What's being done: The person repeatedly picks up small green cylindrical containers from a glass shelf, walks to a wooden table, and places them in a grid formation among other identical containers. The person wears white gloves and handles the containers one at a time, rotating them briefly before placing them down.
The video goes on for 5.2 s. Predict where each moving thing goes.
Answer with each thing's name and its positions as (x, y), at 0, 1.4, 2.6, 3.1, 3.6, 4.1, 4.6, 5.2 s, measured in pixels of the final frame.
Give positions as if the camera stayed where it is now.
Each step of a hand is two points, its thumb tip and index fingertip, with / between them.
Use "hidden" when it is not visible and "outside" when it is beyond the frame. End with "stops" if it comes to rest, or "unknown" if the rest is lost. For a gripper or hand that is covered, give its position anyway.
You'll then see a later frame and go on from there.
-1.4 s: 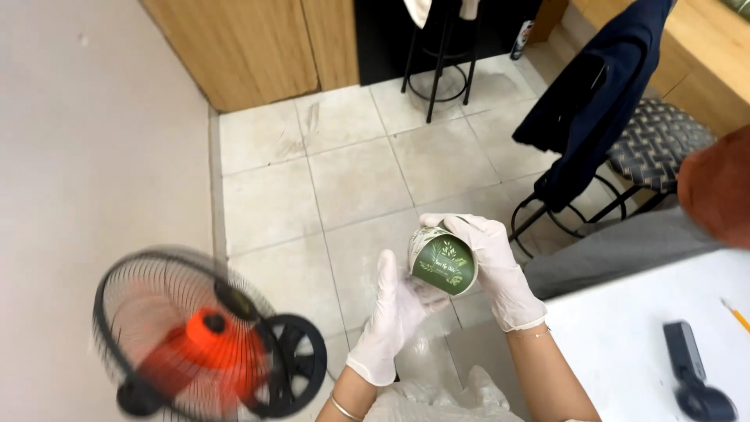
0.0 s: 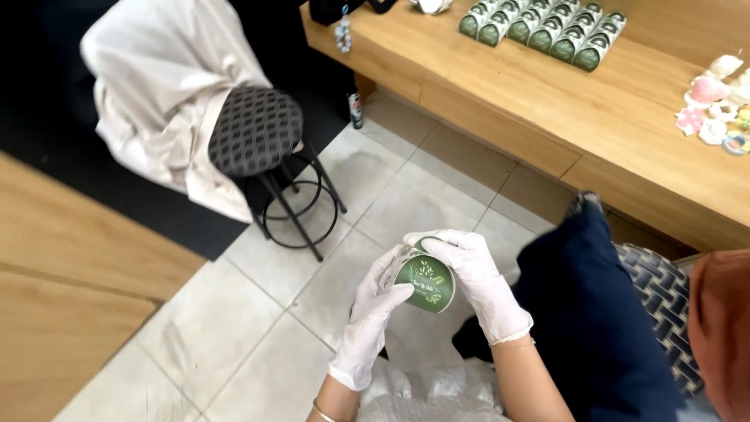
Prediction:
small green and white leaf-print container: (424, 278) (531, 16) (516, 32) (515, 35) (516, 35) (518, 26) (517, 40) (514, 35)
left hand: (410, 288)/(402, 247) (491, 24)/outside (491, 31)/(504, 20) (491, 34)/(503, 23) (492, 34)/(505, 23) (492, 27)/(510, 1) (475, 35)/outside (474, 29)/outside
right hand: (427, 243)/(414, 238) (535, 21)/(536, 13) (518, 37)/(521, 35) (516, 42)/(515, 37) (518, 42)/(515, 35) (516, 37)/(521, 25) (509, 57)/(535, 35) (510, 52)/(543, 30)

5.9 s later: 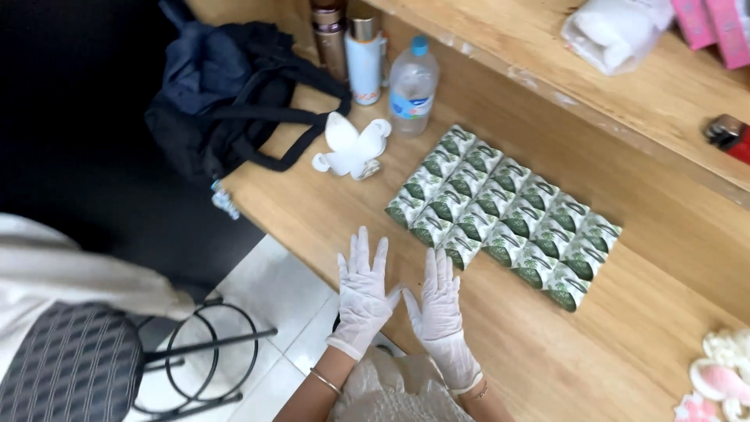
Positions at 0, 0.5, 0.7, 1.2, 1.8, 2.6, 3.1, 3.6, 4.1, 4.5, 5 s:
left hand: (404, 289)/(380, 237) (308, 370)/(245, 349) outside outside outside outside unknown
right hand: (405, 291)/(433, 253) (312, 358)/(305, 311) (271, 407)/(250, 361) outside outside outside outside unknown

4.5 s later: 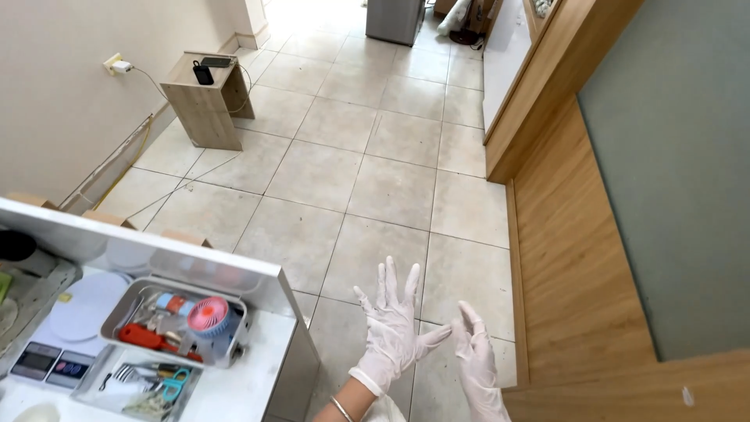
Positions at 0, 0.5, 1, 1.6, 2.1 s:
left hand: (453, 331)/(410, 264) (456, 183)/(429, 157) (454, 95)/(432, 75) (449, 22)/(438, 4) outside
right hand: (455, 324)/(464, 304) (474, 200)/(484, 188) (477, 109)/(488, 97) (472, 41)/(484, 35) (489, 15)/(501, 9)

